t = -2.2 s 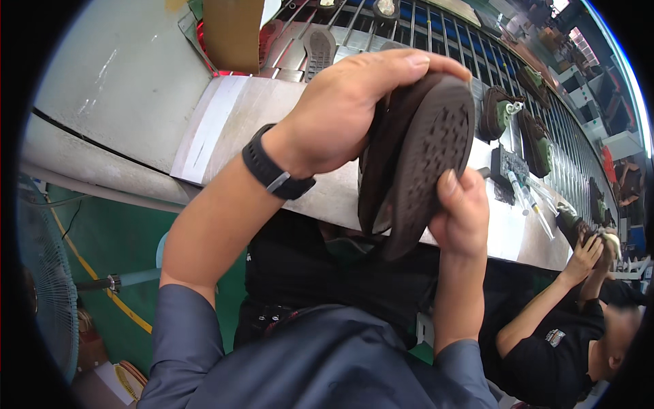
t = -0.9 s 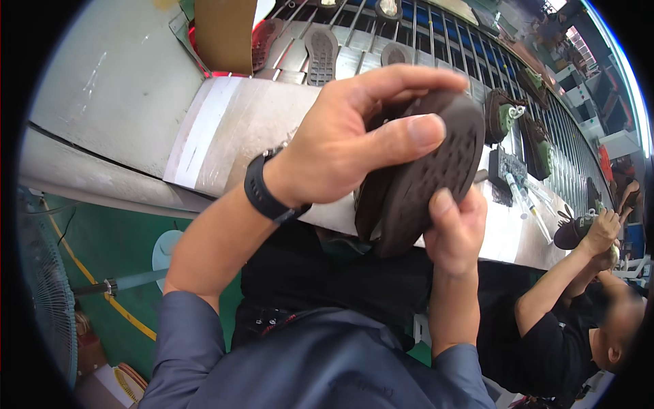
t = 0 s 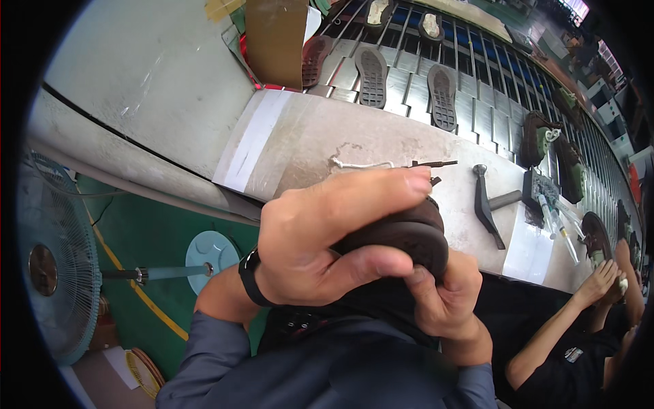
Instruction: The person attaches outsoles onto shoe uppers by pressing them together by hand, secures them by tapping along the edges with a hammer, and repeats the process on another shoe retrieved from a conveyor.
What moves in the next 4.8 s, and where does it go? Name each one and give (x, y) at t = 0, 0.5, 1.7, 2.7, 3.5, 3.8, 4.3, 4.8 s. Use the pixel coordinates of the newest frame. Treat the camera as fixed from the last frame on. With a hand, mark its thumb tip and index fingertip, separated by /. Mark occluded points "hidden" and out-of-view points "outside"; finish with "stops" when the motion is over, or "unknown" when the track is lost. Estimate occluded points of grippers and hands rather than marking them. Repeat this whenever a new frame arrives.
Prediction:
brown and green moccasin upper: (414, 213) (392, 211) (361, 199) (375, 184) (375, 192) (376, 188) (373, 195) (373, 153)
dark brown rubber outsole: (414, 243) (382, 256) (333, 221) (358, 225) (366, 226) (369, 225) (394, 230) (425, 185)
left hand: (406, 279)/(410, 188) (370, 231)/(361, 197) (319, 185)/(311, 158) (325, 222)/(313, 198) (349, 222)/(343, 206) (358, 223)/(348, 207) (436, 174)/(428, 134) (416, 155)/(413, 80)
right hand: (397, 262)/(405, 260) (363, 270)/(378, 264) (335, 245)/(357, 257) (366, 224)/(387, 224) (384, 221)/(395, 214) (380, 220)/(392, 214) (467, 234)/(476, 211) (383, 208)/(454, 177)

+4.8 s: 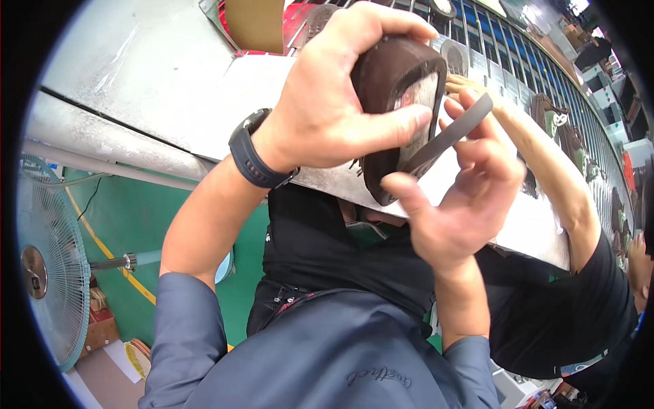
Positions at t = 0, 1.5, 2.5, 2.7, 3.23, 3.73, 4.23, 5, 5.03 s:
brown and green moccasin upper: (386, 102) (382, 125) (388, 126) (385, 127) (382, 130) (376, 154) (376, 132) (364, 135) (361, 104)
dark brown rubber outsole: (441, 141) (421, 114) (430, 111) (425, 114) (420, 117) (416, 125) (412, 122) (401, 137) (395, 124)
left hand: (434, 106)/(432, 28) (416, 18)/(424, 34) (414, 73)/(436, 26) (405, 52)/(429, 23) (400, 50)/(429, 24) (419, 60)/(433, 13) (386, 15)/(397, 15) (412, 66)/(391, 19) (414, 78)/(392, 19)
right hand: (395, 166)/(474, 134) (404, 127)/(434, 67) (413, 132)/(445, 76) (410, 132)/(432, 78) (403, 135)/(432, 76) (412, 133)/(424, 77) (404, 84)/(421, 53) (392, 107)/(424, 61) (390, 116)/(425, 64)

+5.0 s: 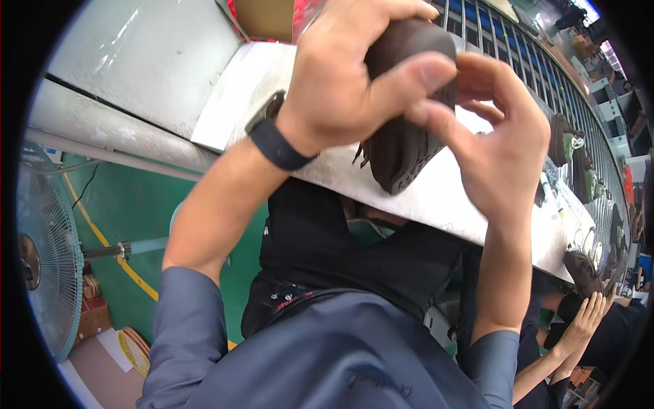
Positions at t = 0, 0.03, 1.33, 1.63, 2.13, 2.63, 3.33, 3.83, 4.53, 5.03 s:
brown and green moccasin upper: (390, 133) (393, 98) (331, 146) (332, 144) (326, 155) (331, 151) (332, 140) (361, 128) stops
dark brown rubber outsole: (427, 138) (424, 124) (327, 193) (338, 175) (328, 183) (334, 175) (338, 161) (378, 141) stops
left hand: (452, 62)/(428, 11) (458, 76)/(433, 10) (323, 198)/(307, 163) (312, 183)/(300, 148) (327, 190)/(317, 159) (330, 184)/(317, 149) (329, 173)/(320, 143) (369, 170)/(354, 91) (361, 169)/(351, 91) (364, 171)/(350, 91)
right hand: (417, 105)/(453, 60) (415, 114)/(455, 63) (335, 199)/(347, 176) (358, 180)/(359, 153) (342, 178)/(340, 165) (360, 168)/(358, 152) (358, 156)/(354, 134) (404, 44)/(394, 50) (379, 49)/(388, 62) (368, 55)/(372, 67)

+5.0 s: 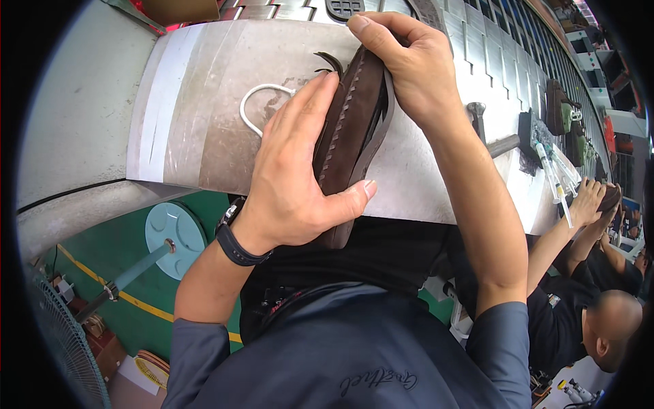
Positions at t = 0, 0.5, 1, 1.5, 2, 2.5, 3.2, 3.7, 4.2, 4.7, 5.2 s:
brown and green moccasin upper: (347, 131) (349, 133) (353, 129) (356, 131) (361, 135) (353, 142) (353, 144) (362, 146) (352, 134) (308, 121) (360, 172)
dark brown rubber outsole: (374, 141) (376, 143) (377, 142) (378, 146) (382, 146) (366, 163) (381, 143) (383, 152) (380, 146) (333, 151) (401, 171)
left hand: (362, 183)/(330, 75) (364, 181)/(333, 75) (363, 176)/(333, 73) (365, 174)/(336, 71) (366, 175)/(338, 71) (394, 206)/(347, 75) (391, 178)/(338, 79) (388, 188)/(332, 99) (382, 149)/(332, 81) (297, 238)/(253, 152) outside/(387, 50)
right hand: (352, 21)/(354, 35) (363, 32)/(360, 34) (374, 33)/(367, 31) (377, 34)/(364, 29) (396, 43)/(381, 32) (357, 65)/(381, 24) (324, 51)/(338, 43) (332, 42)/(349, 53) (323, 53)/(348, 58) (370, 25)/(385, 62) (416, 188)/(416, 181)

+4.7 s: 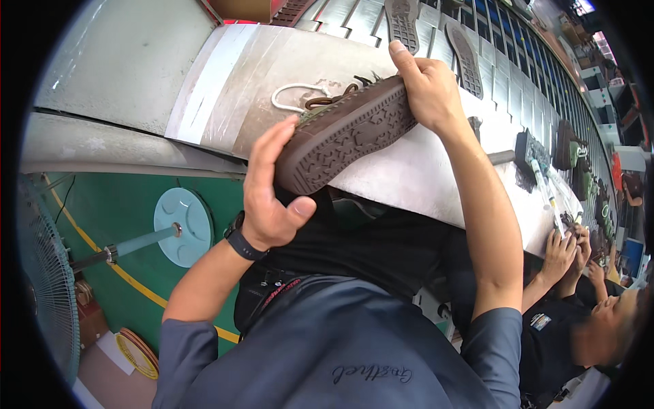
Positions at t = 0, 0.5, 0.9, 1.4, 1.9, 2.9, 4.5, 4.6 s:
brown and green moccasin upper: (337, 108) (372, 159) (379, 182) (387, 182) (386, 185) (394, 186) (401, 186) (403, 187)
dark brown rubber outsole: (353, 135) (405, 161) (411, 187) (416, 185) (415, 189) (420, 189) (424, 194) (427, 197)
left hand: (314, 190)/(292, 120) (418, 25)/(402, 67) (418, 74)/(409, 93) (424, 78)/(405, 105) (427, 89)/(419, 102) (424, 85)/(418, 97) (426, 86)/(413, 97) (429, 89)/(415, 97)
right hand: (392, 45)/(402, 78) (417, 180)/(418, 176) (424, 164)/(431, 173) (422, 133)/(428, 169) (429, 126)/(422, 133) (446, 109)/(426, 99) (399, 134)/(436, 91) (402, 126)/(441, 90)

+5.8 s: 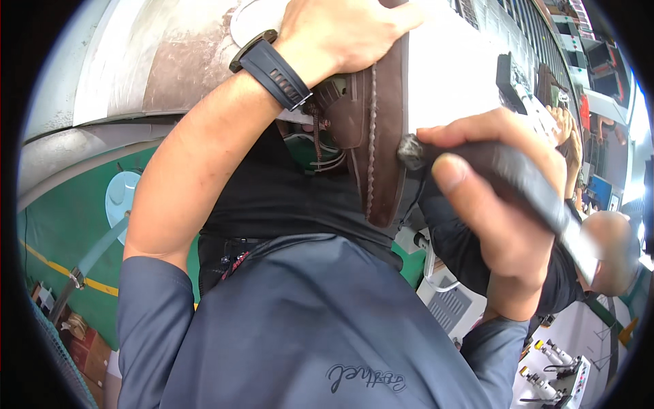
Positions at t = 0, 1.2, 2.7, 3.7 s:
brown and green moccasin upper: (368, 107) (381, 101) (342, 80) (383, 79)
dark brown rubber outsole: (403, 112) (412, 108) (371, 79) (407, 80)
dark cobbler's hammer: (506, 179) (503, 59) (455, 124) (504, 113)
left hand: (423, 15)/(394, 5) outside/(382, 4) (390, 124)/outside (407, 101)/(394, 2)
right hand: (456, 168)/(449, 141) (457, 0)/outside (451, 114)/(432, 94) (476, 90)/(464, 65)

